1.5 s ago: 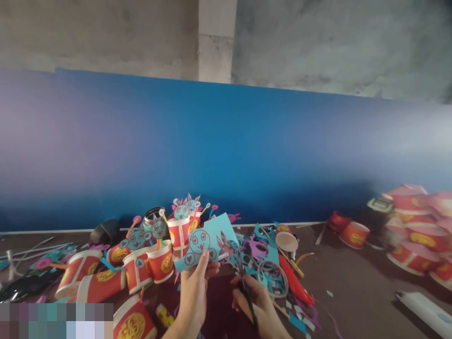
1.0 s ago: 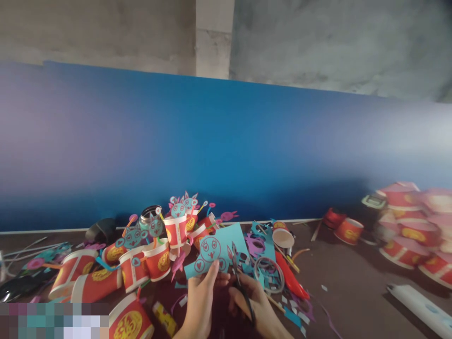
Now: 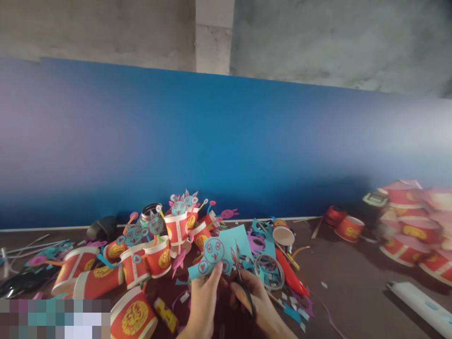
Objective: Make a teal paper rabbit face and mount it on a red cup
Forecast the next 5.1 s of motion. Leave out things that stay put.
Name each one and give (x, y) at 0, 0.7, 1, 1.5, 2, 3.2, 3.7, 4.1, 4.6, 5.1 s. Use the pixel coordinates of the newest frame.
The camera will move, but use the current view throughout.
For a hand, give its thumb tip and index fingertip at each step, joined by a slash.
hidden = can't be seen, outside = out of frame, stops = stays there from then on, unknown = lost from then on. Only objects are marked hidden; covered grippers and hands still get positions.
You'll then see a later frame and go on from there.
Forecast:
black-handled scissors: (240, 280) (240, 279) (241, 279) (241, 278) (241, 279) (242, 283) (243, 285) (244, 287) stops
teal paper with drawn rabbit face: (215, 250) (215, 250) (214, 250) (214, 246) (214, 245) (212, 237) (214, 233) (221, 240) (225, 244) (230, 245)
left hand: (222, 261)/(224, 270) (222, 261)/(221, 259) (221, 260)/(223, 265) (221, 257)/(222, 270) (220, 255)/(219, 277) (218, 252)/(216, 256) (212, 247)/(208, 256) (217, 250)/(216, 254) (220, 253)/(217, 256) (220, 257)/(214, 270)

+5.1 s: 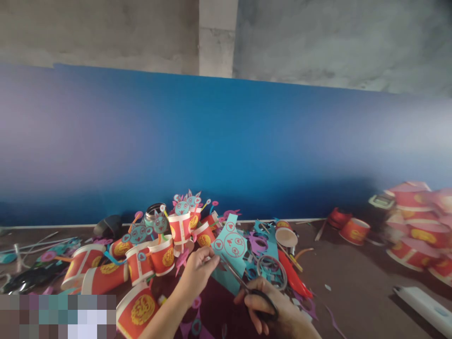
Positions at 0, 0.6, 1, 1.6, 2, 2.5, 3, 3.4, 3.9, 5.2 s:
black-handled scissors: (247, 289) (247, 290) (245, 290) (244, 290) (244, 290) (240, 290) stops
teal paper with drawn rabbit face: (233, 245) (237, 248) (238, 249) (240, 252) (240, 253) (238, 252) (241, 255) (241, 255) (241, 257) (243, 264)
left hand: (222, 256)/(217, 268) (221, 254)/(218, 267) (221, 258)/(220, 271) (222, 257)/(220, 269) (222, 258)/(220, 268) (221, 258)/(220, 270) (222, 262)/(221, 272) (222, 261)/(221, 271) (222, 263)/(222, 272) (223, 267)/(223, 275)

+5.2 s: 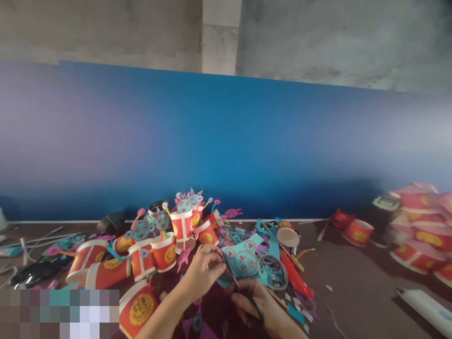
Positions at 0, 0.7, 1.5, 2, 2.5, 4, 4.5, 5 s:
black-handled scissors: (239, 287) (238, 289) (242, 299) (261, 265) (266, 264) (240, 283) (241, 283) (240, 280)
teal paper with drawn rabbit face: (244, 263) (245, 267) (240, 268) (243, 251) (246, 259) (225, 242) stops
left hand: (224, 265)/(224, 273) (223, 268)/(222, 274) (226, 278)/(224, 284) (231, 266)/(230, 278) (230, 313)/(237, 318) (227, 258)/(226, 264) (232, 262)/(230, 266) (224, 254)/(221, 258)
right hand: (229, 294)/(226, 298) (232, 297)/(227, 306) (240, 311)/(233, 320) (246, 268)/(249, 259) (259, 272)/(255, 260) (229, 290)/(227, 291) (227, 287)/(229, 290) (228, 286)/(229, 289)

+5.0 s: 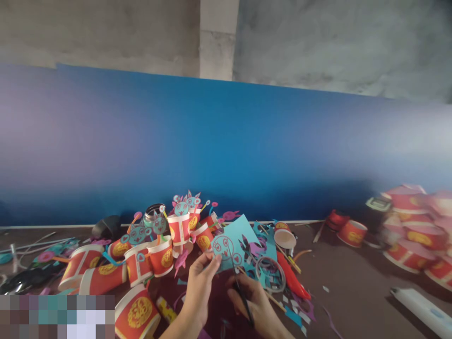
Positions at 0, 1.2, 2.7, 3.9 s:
left hand: (222, 256)/(219, 261) (228, 261)/(222, 270) (233, 266)/(233, 266) (227, 264)/(227, 265)

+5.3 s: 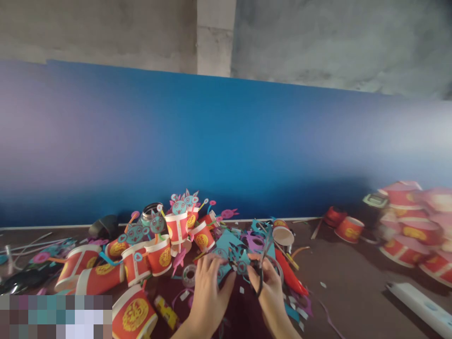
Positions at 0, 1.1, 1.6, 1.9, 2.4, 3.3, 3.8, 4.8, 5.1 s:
black-handled scissors: (262, 264) (237, 287) (237, 284) stops
small teal paper piece with heart: (239, 260) (228, 257) (227, 260) (225, 260) (224, 258) stops
left hand: (229, 273)/(228, 264) (230, 265)/(227, 277) (231, 268)/(227, 276) (232, 269)/(229, 276) (230, 265)/(229, 274) (229, 264)/(227, 270) (227, 262)/(226, 272) (225, 259)/(223, 268) (225, 261)/(222, 270)
right hand: (244, 266)/(248, 259) (224, 287)/(217, 277) (224, 285)/(218, 271) (223, 287)/(218, 276) (223, 288)/(220, 284) (223, 286)/(229, 295) (223, 289)/(227, 294) stops

